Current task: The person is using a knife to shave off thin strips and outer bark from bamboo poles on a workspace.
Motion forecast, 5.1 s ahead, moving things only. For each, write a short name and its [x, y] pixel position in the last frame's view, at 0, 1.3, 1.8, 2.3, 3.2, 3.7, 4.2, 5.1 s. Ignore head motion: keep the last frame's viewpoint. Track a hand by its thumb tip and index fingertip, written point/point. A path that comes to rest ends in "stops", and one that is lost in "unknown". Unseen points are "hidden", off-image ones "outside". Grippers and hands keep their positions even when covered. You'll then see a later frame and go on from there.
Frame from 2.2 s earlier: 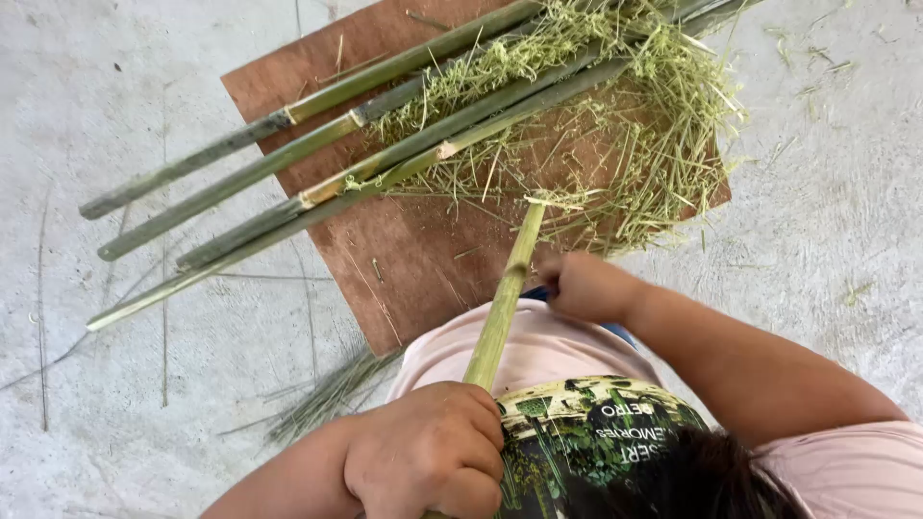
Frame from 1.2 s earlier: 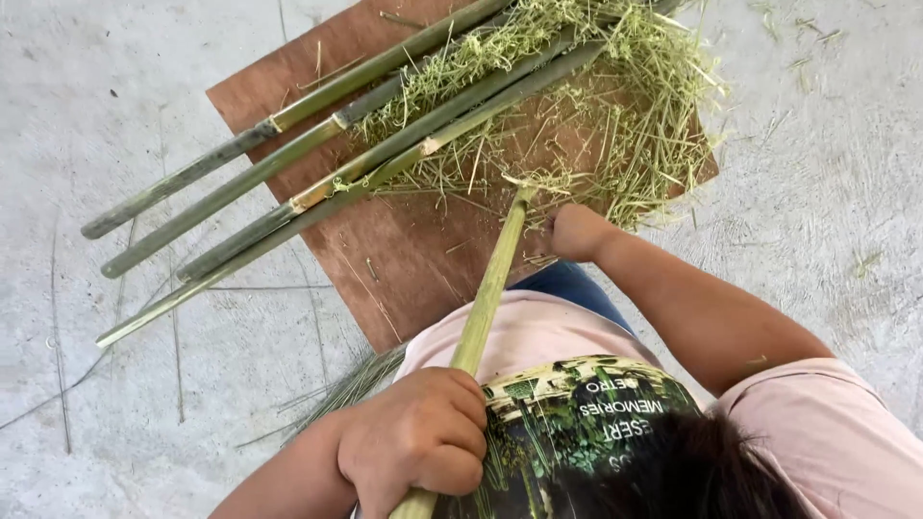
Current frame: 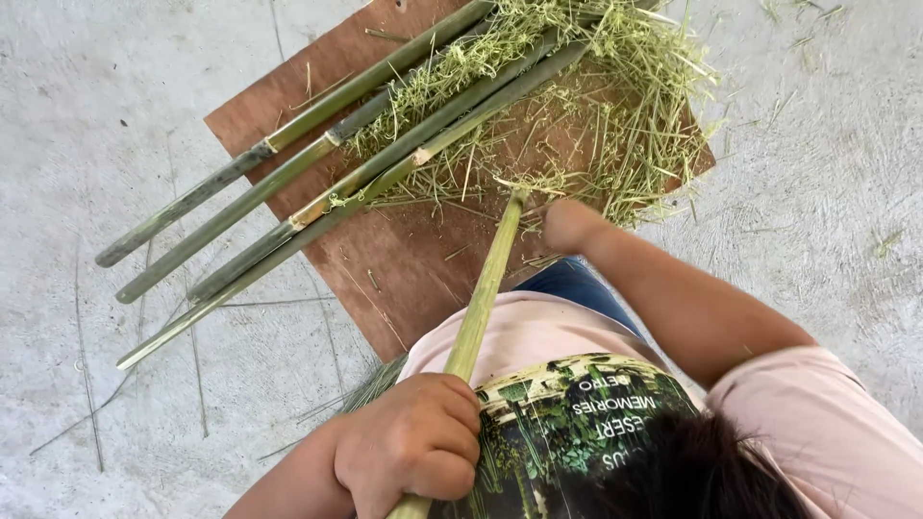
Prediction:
pale green shaved bamboo strip: [469, 339] [465, 332] [467, 333] [470, 340] [500, 329] [501, 317] [500, 323] [507, 328]
thin-bladed knife: [528, 206] [536, 215] [535, 231] [553, 203] [548, 224] [555, 219] [529, 248] [544, 215]
left hand: outside/[426, 474] [434, 516]/[424, 469] outside/[429, 470] outside/[424, 473] outside/[422, 506] [453, 518]/[444, 498] [465, 515]/[463, 496] [477, 515]/[467, 502]
right hand: [540, 240]/[541, 232] [567, 254]/[574, 253] [575, 268]/[576, 262] [591, 224]/[592, 223] [560, 249]/[564, 243] [591, 257]/[588, 247] [577, 261]/[572, 256] [593, 235]/[573, 224]

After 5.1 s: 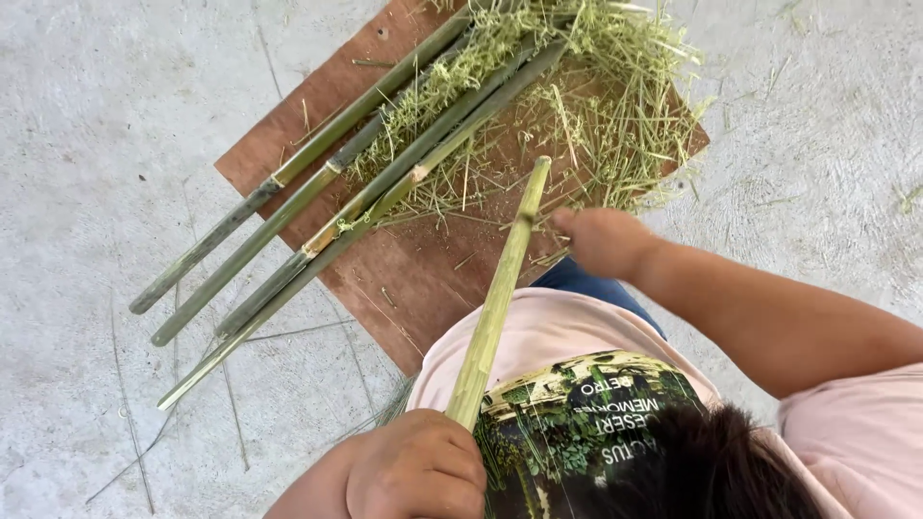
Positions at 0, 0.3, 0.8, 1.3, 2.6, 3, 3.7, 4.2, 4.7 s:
pale green shaved bamboo strip: [486, 334] [482, 336] [484, 336] [487, 335] [439, 279] [430, 277] [435, 279] [459, 286] [433, 280]
thin-bladed knife: [534, 221] [524, 238] [523, 260] [531, 242] [498, 192] [493, 192] [477, 208] [506, 170] [524, 139]
left hand: outside/[457, 509] outside/[456, 513] outside/[457, 511] outside/[468, 513] [303, 473]/[329, 450] [286, 468]/[315, 448] [312, 492]/[328, 462] [398, 490]/[383, 485] [329, 492]/[331, 466]
right hand: [583, 235]/[564, 226] [571, 248]/[546, 233] [579, 259]/[536, 253] [583, 243]/[555, 238] [555, 224]/[541, 221] [542, 219]/[529, 215] [540, 222]/[520, 215] [555, 198]/[531, 182] [560, 173]/[551, 166]

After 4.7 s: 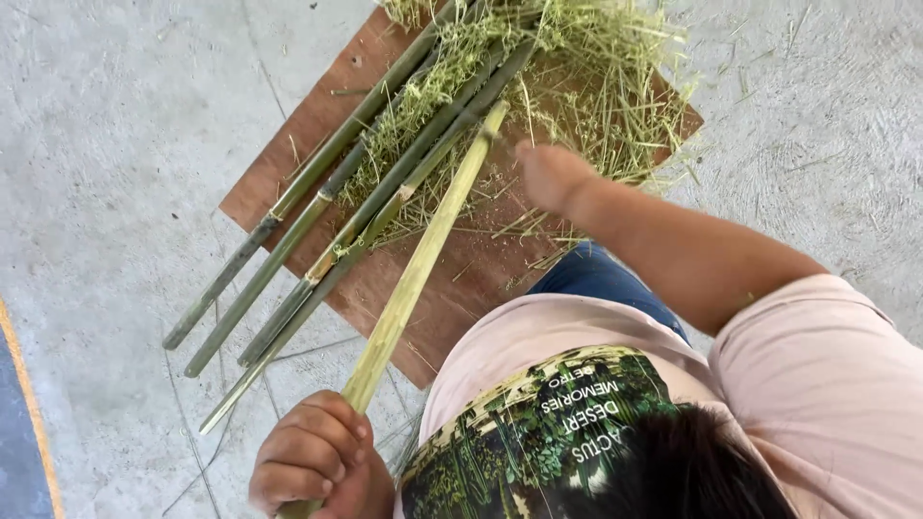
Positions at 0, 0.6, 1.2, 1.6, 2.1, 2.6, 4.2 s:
pale green shaved bamboo strip: [404, 296] [403, 305] [405, 321] [399, 333] [403, 335] [364, 341] [381, 317]
thin-bladed knife: [498, 140] [462, 217] [474, 216] [493, 162] [475, 220] [508, 139] [452, 218]
left hand: [316, 507]/[325, 482] outside/[346, 486] outside/[375, 490] outside/[381, 489] outside/[384, 496] [255, 490]/outside [289, 484]/outside
right hand: [538, 167]/[530, 162] [521, 218]/[505, 211] [535, 209]/[517, 207] [544, 196]/[532, 191] [525, 219]/[517, 214] [552, 167]/[547, 159] [505, 243]/[497, 233]

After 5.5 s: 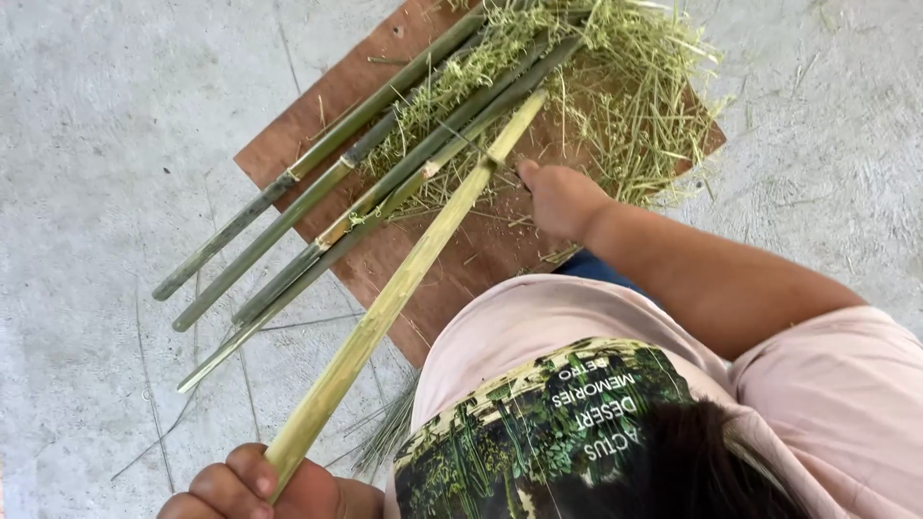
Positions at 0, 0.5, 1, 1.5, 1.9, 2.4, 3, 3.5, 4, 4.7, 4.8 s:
pale green shaved bamboo strip: [389, 303] [395, 300] [395, 307] [394, 303] [401, 304] [409, 306] [428, 302] [432, 308] [431, 303] [387, 303] [391, 297]
thin-bladed knife: [498, 167] [476, 197] [490, 176] [490, 180] [490, 181] [491, 194] [481, 212] [491, 201] [503, 181] [498, 154] [498, 145]
left hand: [217, 516]/outside [229, 485]/[253, 501] [234, 497]/outside outside [260, 484]/[279, 501] [285, 481]/[307, 516] [320, 488]/[324, 507] [345, 472]/[352, 500] [351, 479]/[349, 504] outside outside
right hand: [548, 207]/[536, 195] [523, 217]/[517, 209] [531, 206]/[517, 193] [527, 210]/[523, 201] [536, 190]/[530, 189] [517, 225]/[508, 216] [514, 229]/[507, 215] [525, 227]/[519, 214] [534, 222]/[529, 213] [552, 203]/[548, 185] [562, 202]/[561, 186]

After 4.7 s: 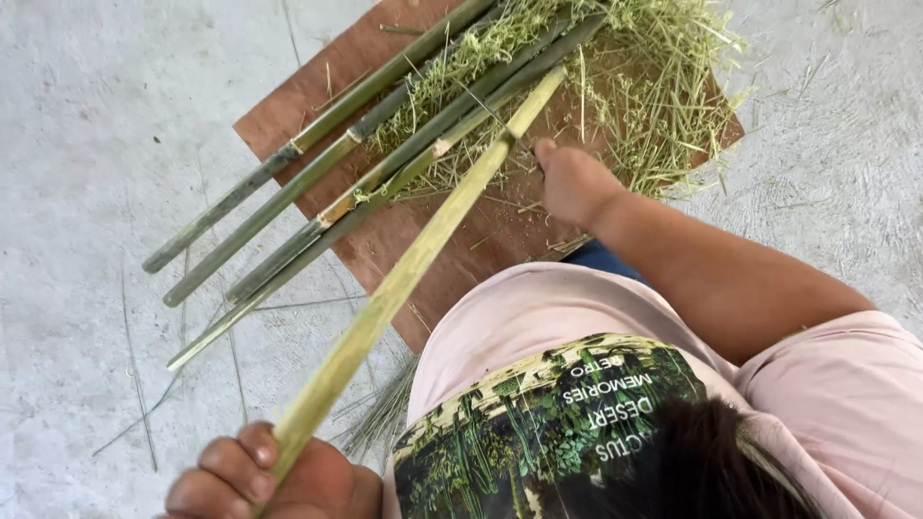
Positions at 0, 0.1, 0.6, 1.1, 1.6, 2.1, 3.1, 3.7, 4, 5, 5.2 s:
pale green shaved bamboo strip: [397, 285] [401, 279] [408, 270] [415, 274] [421, 267] [422, 273] [423, 270] [424, 270] [429, 267] [432, 269] [430, 262]
thin-bladed knife: [511, 137] [511, 128] [458, 221] [466, 197] [450, 232] [512, 145] [500, 172] [453, 218] [464, 208] [510, 148] [480, 195]
left hand: outside/[226, 513] [228, 513]/[251, 514] [218, 503]/[276, 487] [201, 496]/[286, 480] [226, 490]/[296, 470] [229, 474]/[311, 458] [219, 477]/[302, 462] [250, 484]/[319, 469] [255, 479]/[323, 475] [240, 489]/[302, 482] [240, 492]/[296, 485]
right hand: [563, 192]/[559, 172] [573, 190]/[572, 174] [511, 235]/[507, 226] [508, 225]/[510, 217] [505, 237]/[492, 228] [548, 216]/[554, 198] [532, 207]/[523, 189] [504, 234]/[496, 219] [514, 236]/[497, 218] [542, 191]/[537, 184] [523, 224]/[518, 213]

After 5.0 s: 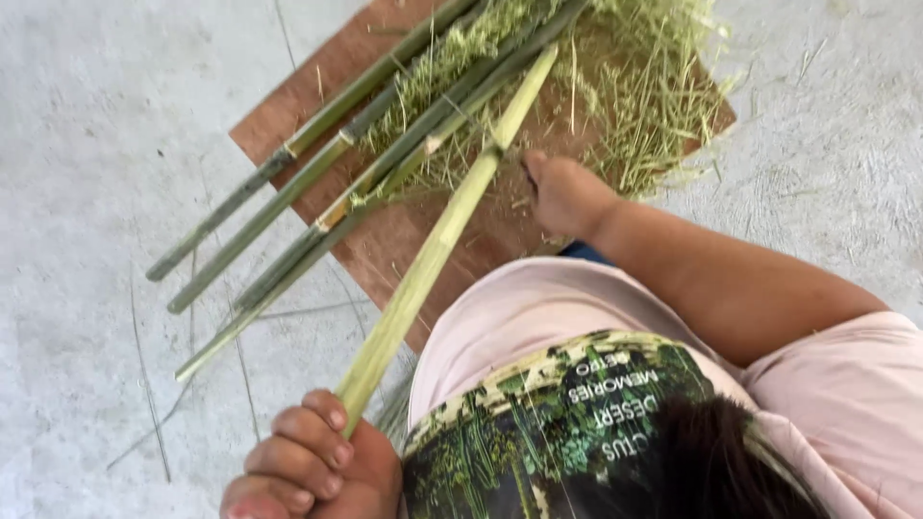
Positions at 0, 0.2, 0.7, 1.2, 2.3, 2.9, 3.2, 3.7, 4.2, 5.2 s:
pale green shaved bamboo strip: [423, 274] [420, 267] [438, 297] [370, 367] hidden [404, 292] [403, 288] [412, 302] [421, 293] [434, 291]
thin-bladed knife: [499, 151] [472, 200] [538, 111] [572, 130] [472, 206] [458, 233] [458, 223] [485, 178] [479, 210] [491, 201]
left hand: [237, 498]/[299, 490] [237, 501]/[293, 494] outside/[325, 485] outside unknown
right hand: [533, 193]/[528, 186] [516, 225]/[510, 215] [572, 160]/[569, 148] [574, 155]/[578, 147] [516, 233]/[514, 227] [509, 242]/[507, 238] [514, 234]/[513, 233] [526, 216]/[516, 226] [508, 234]/[499, 229] [519, 243]/[512, 246]

